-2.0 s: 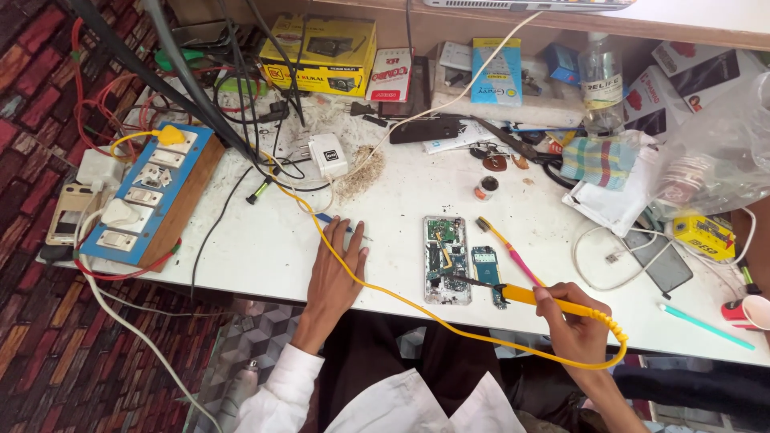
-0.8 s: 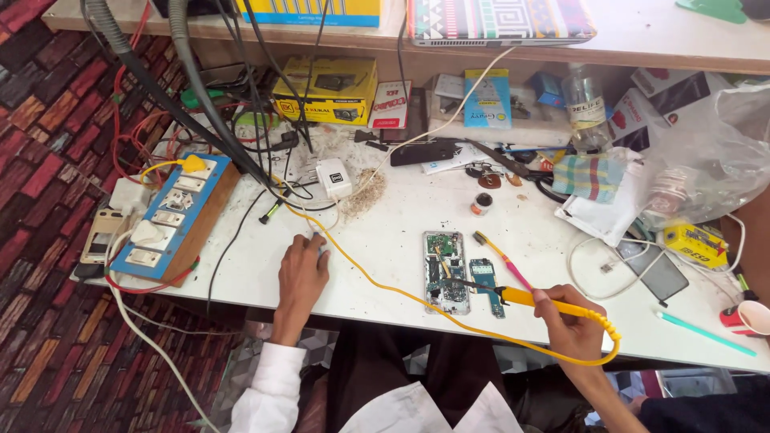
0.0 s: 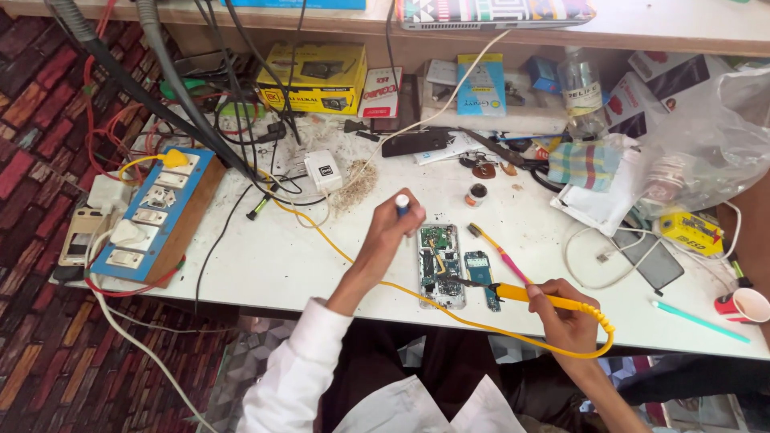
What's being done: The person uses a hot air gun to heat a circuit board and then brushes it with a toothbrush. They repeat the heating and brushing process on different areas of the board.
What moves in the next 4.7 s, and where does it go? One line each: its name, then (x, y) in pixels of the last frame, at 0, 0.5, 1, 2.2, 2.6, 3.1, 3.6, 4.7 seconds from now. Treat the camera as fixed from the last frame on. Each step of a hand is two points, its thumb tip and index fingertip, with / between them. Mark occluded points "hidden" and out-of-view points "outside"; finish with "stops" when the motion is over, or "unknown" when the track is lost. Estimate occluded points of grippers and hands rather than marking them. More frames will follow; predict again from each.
small blue screwdriver: (402, 208) (413, 221) (409, 223) (395, 270) (390, 266) stops
left hand: (417, 211)/(410, 221) (416, 204)/(409, 226) (409, 204)/(404, 228) (394, 254)/(389, 274) (387, 249)/(386, 270) stops

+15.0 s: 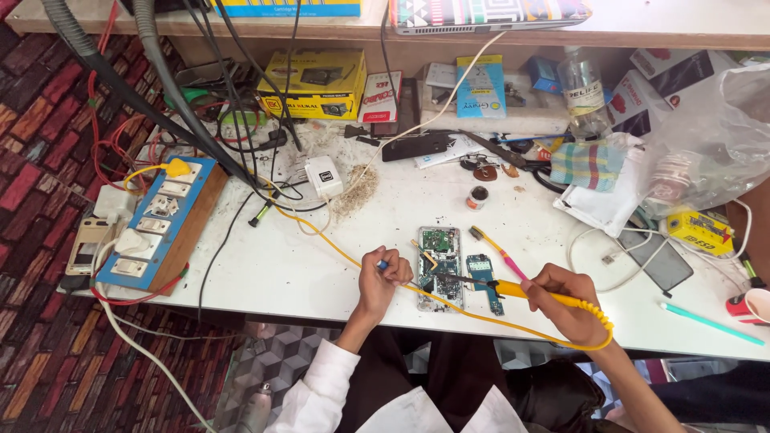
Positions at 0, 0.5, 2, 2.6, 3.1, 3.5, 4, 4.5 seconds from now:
yellow soldering iron: (522, 291) (522, 290) (521, 293) (512, 301) (507, 307) (505, 310) (502, 315) (499, 315)
right hand: (529, 288)/(536, 298) (528, 286)/(536, 297) (528, 288)/(536, 300) (513, 298)/(525, 305) (505, 306)/(516, 310) (504, 310)/(519, 315) (499, 316)/(513, 320) (496, 315)/(512, 321)

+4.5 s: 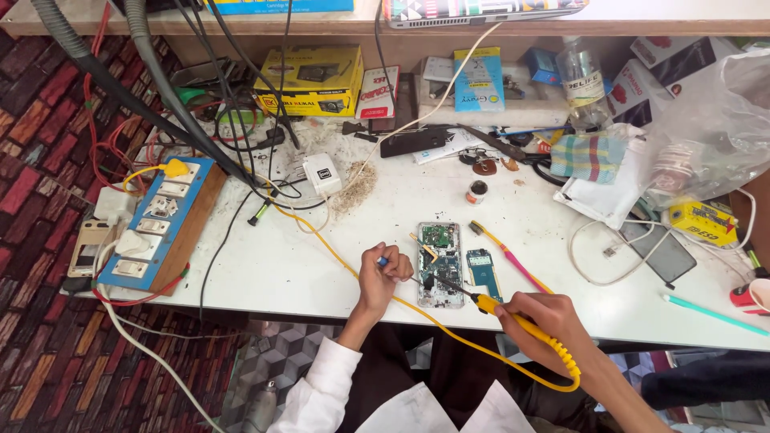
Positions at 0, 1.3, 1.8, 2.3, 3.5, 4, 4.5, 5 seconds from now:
yellow soldering iron: (500, 312) (500, 312) (490, 323) (490, 321) (498, 323) (494, 316) stops
small blue screwdriver: (384, 262) (413, 240) stops
left hand: (381, 245)/(382, 269) (415, 220)/(407, 245) stops
right hand: (498, 311)/(514, 318) (496, 313)/(512, 321) (487, 338)/(497, 336) (489, 324)/(502, 330) (497, 329)/(512, 333) (495, 322)/(505, 325) (499, 316)/(511, 319) (495, 325)/(504, 323)

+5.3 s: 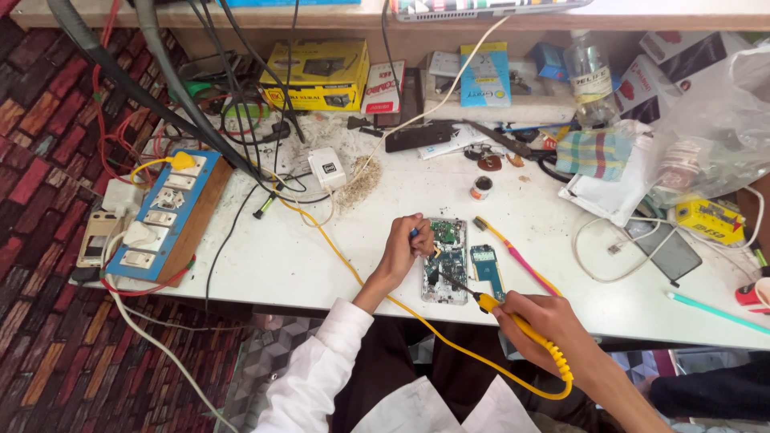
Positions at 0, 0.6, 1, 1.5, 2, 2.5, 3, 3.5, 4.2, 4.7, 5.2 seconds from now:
small blue screwdriver: (415, 233) (412, 233) (409, 232) (406, 238) (405, 240) (409, 244) (403, 243) (401, 241) (402, 243) (405, 244) (408, 246)
left hand: (418, 216)/(409, 239) (414, 216)/(406, 238) (412, 215)/(405, 237) (408, 222)/(400, 243) (406, 223)/(399, 245) (412, 227)/(403, 250) (403, 226)/(396, 247) (401, 224)/(394, 246) (402, 224)/(395, 247) (405, 227)/(398, 248) (409, 228)/(402, 250)

